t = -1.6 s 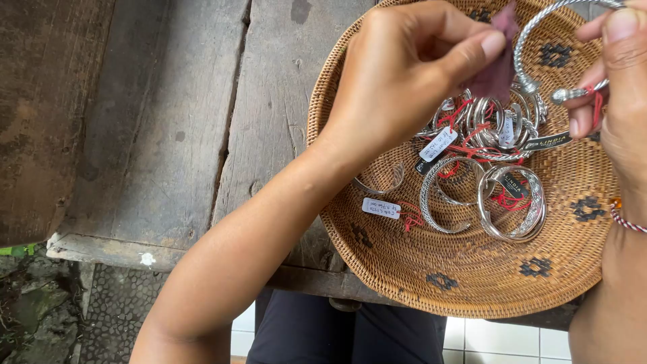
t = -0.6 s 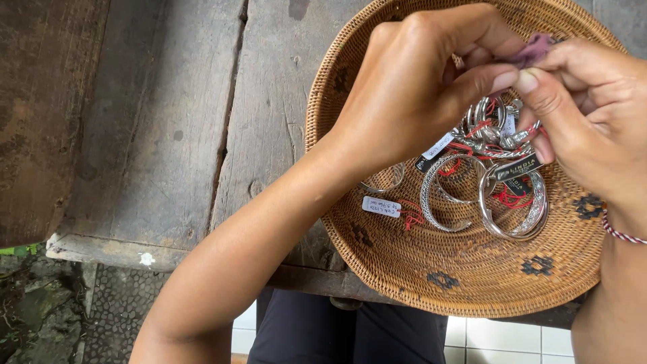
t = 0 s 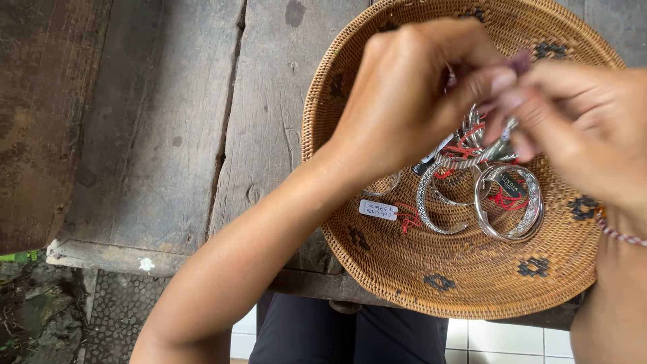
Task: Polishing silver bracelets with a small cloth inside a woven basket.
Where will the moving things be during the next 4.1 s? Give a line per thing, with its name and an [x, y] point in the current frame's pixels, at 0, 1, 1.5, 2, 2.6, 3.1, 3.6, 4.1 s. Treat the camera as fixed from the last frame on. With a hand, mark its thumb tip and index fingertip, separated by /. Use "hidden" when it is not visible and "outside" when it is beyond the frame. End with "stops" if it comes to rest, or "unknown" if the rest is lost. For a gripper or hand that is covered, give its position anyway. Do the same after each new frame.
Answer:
small purple polishing cloth: [518, 65] [495, 48] [487, 60] [484, 73] [499, 53] [487, 65] [475, 81] [490, 74]
twisted silver cuff bracelet with knob ends: [483, 119] [492, 108] [509, 86] [505, 91] [500, 103] [493, 101] [483, 107] [497, 100]
left hand: [512, 76]/[487, 91] [496, 54]/[482, 76] [498, 53]/[468, 76] [501, 40]/[477, 80] [508, 67]/[467, 70] [499, 75]/[464, 78] [475, 87]/[455, 82] [518, 87]/[455, 83]
right hand: [500, 88]/[493, 117] [509, 73]/[499, 96] [544, 61]/[530, 64] [516, 79]/[508, 70] [497, 97]/[490, 81] [498, 87]/[495, 78] [490, 97]/[495, 84] [498, 90]/[501, 63]

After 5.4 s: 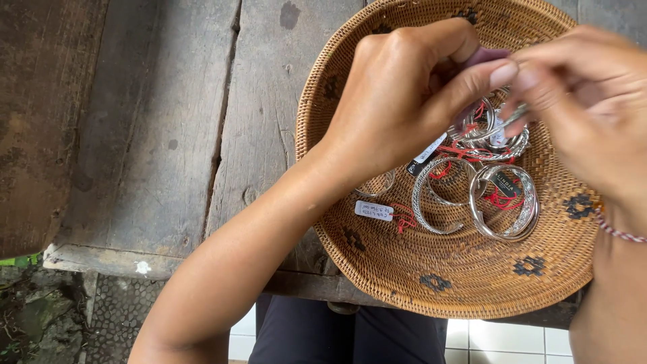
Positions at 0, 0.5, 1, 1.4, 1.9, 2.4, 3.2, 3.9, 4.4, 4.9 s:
small purple polishing cloth: [487, 61] [482, 87] [495, 87] [492, 91] [496, 85] [468, 92] [495, 50] [482, 74] [470, 57] [494, 78]
twisted silver cuff bracelet with knob ends: [490, 103] [518, 80] [521, 82] [518, 95] [514, 93] [502, 95] [503, 82] [477, 115] [505, 75] [469, 122]
left hand: [509, 69]/[459, 87] [518, 74]/[486, 101] [527, 99]/[501, 110] [526, 104]/[492, 119] [517, 66]/[490, 116] [504, 68]/[444, 108] [476, 64]/[489, 39] [459, 82]/[448, 80] [451, 69]/[433, 83] [477, 92]/[461, 89]
right hand: [510, 67]/[500, 70] [561, 41]/[545, 40] [543, 43]/[532, 18] [540, 41]/[534, 34] [548, 42]/[549, 42] [541, 43]/outside [532, 43]/[546, 47] [489, 105]/[477, 120] [522, 66]/[512, 83] [481, 118]/[467, 120]

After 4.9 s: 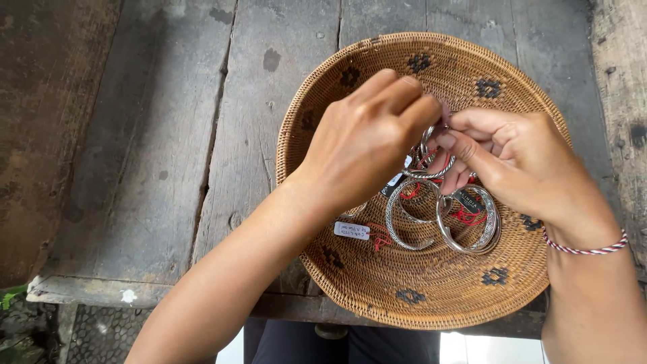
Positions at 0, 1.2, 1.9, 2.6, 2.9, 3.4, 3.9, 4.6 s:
small purple polishing cloth: [443, 111] [434, 101] [438, 113] [425, 113] [428, 180] [427, 98] [426, 117] [402, 111]
twisted silver cuff bracelet with knob ends: [427, 149] [435, 144] [437, 155] [433, 141] [412, 208] stops
bunch of linked smooth silver bangles: [433, 147] [433, 147] [433, 147] [433, 147] [433, 147] [471, 142] [470, 135] [502, 101]
smooth round silver bangle: [467, 218] [467, 218] [467, 218] [467, 218] [467, 218] [467, 218] [478, 210] [452, 168]
left hand: [431, 123]/[417, 121] [415, 109]/[408, 108] [427, 121]/[401, 131] [424, 111]/[413, 121] [431, 179]/[394, 186] [432, 87]/[429, 111] [411, 118]/[422, 123] [375, 111]/[389, 102]
right hand: [440, 144]/[430, 146] [446, 135]/[440, 147] [439, 139]/[440, 162] [476, 92]/[457, 89] [454, 141]/[434, 107] [466, 125]/[449, 121] [491, 119]/[469, 111] [528, 106]/[530, 89]

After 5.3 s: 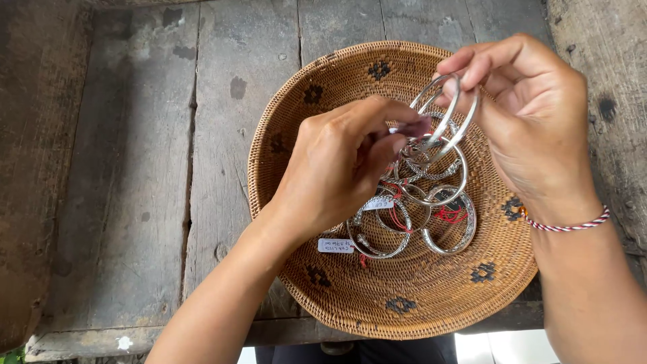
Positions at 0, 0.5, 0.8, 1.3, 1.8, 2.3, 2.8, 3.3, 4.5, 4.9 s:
small purple polishing cloth: [412, 128] [377, 172] [347, 116] [369, 116] [395, 115] [398, 110] [384, 116] [393, 100] [387, 104] [387, 101]
bunch of linked smooth silver bangles: [443, 116] [398, 118] [379, 145] stops
braided silver cuff bracelet with ornate ends: [433, 148] [433, 148] [433, 148] [454, 109] [441, 104] [429, 130] [421, 114] [418, 122] [402, 137] [405, 128]
smooth round silver bangle: [432, 171] [427, 194] stops
left hand: [404, 141]/[419, 130] [376, 130]/[373, 137] [358, 100]/[331, 115] [351, 96]/[348, 96] [396, 127]/[381, 104] [386, 114]/[375, 114] [377, 127]/[372, 121] [388, 110]/[375, 105] [370, 128]/[358, 127] [370, 114]/[360, 124]
right hand: [444, 90]/[471, 85] [434, 116]/[430, 66] [475, 128]/[419, 105] [463, 98]/[431, 82] [464, 91]/[437, 70] [420, 108]/[423, 128] [448, 88]/[443, 108] [429, 109]/[420, 125] [417, 130]/[411, 141] [431, 116]/[424, 136]

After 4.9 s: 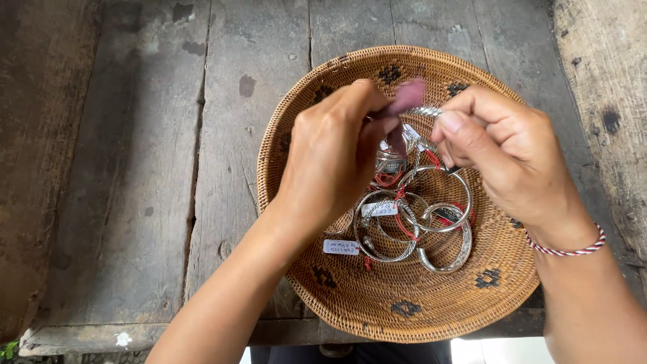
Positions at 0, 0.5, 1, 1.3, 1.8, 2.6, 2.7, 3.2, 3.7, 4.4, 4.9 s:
small purple polishing cloth: [403, 104] [420, 109] [446, 120] [399, 107] [416, 116] [396, 115] [397, 116] [414, 121] [432, 129] [444, 146] [444, 149]
braided silver cuff bracelet with ornate ends: [425, 131] [424, 141] [424, 143] [426, 133] [417, 151] [437, 129] [435, 130] [439, 129] [460, 126] [474, 122] [477, 117]
left hand: [385, 116]/[376, 126] [383, 139]/[385, 136] [410, 129]/[411, 125] [382, 123]/[383, 135] [424, 143]/[406, 145] [408, 129]/[401, 135] [410, 126]/[379, 141] [426, 138]/[414, 145] [443, 175]/[435, 165] [443, 182]/[411, 177] [448, 182]/[417, 174]
right hand: [445, 121]/[436, 141] [440, 128]/[414, 115] [443, 129]/[433, 137] [450, 123]/[438, 148] [435, 141]/[421, 162] [471, 94]/[462, 128] [467, 96]/[457, 128] [453, 98]/[432, 104] [458, 114]/[445, 109] [501, 79]/[462, 98] [510, 76]/[467, 104]

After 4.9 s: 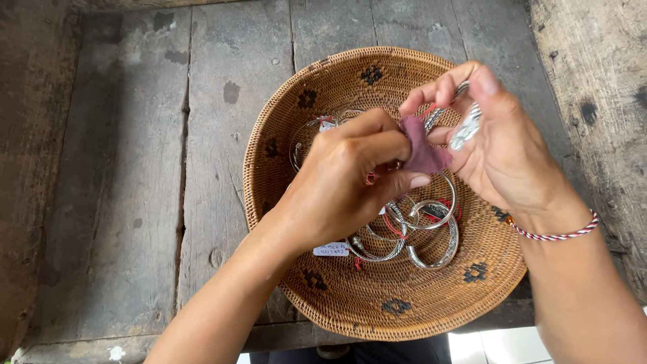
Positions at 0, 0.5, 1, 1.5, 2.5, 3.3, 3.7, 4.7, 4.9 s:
small purple polishing cloth: [423, 149] [424, 132] [441, 152] [414, 146] [411, 100] [409, 127] [406, 111] [413, 112] [416, 125]
braided silver cuff bracelet with ornate ends: [453, 116] [464, 119] [463, 123] [432, 127] [418, 134] [416, 142] [427, 121] [445, 120] [430, 138]
left hand: [429, 181]/[398, 174] [408, 162]/[412, 143] [422, 179]/[427, 170] [429, 162]/[417, 144] [387, 123]/[393, 119] [404, 136]/[392, 146] [396, 132]/[398, 121] [400, 133]/[389, 146] [412, 138]/[393, 152]
right hand: [482, 75]/[444, 103] [491, 72]/[446, 93] [498, 74]/[442, 106] [453, 95]/[423, 110] [430, 105]/[448, 155] [438, 114]/[442, 165] [446, 96]/[473, 150] [459, 83]/[476, 144] [433, 116]/[463, 161]

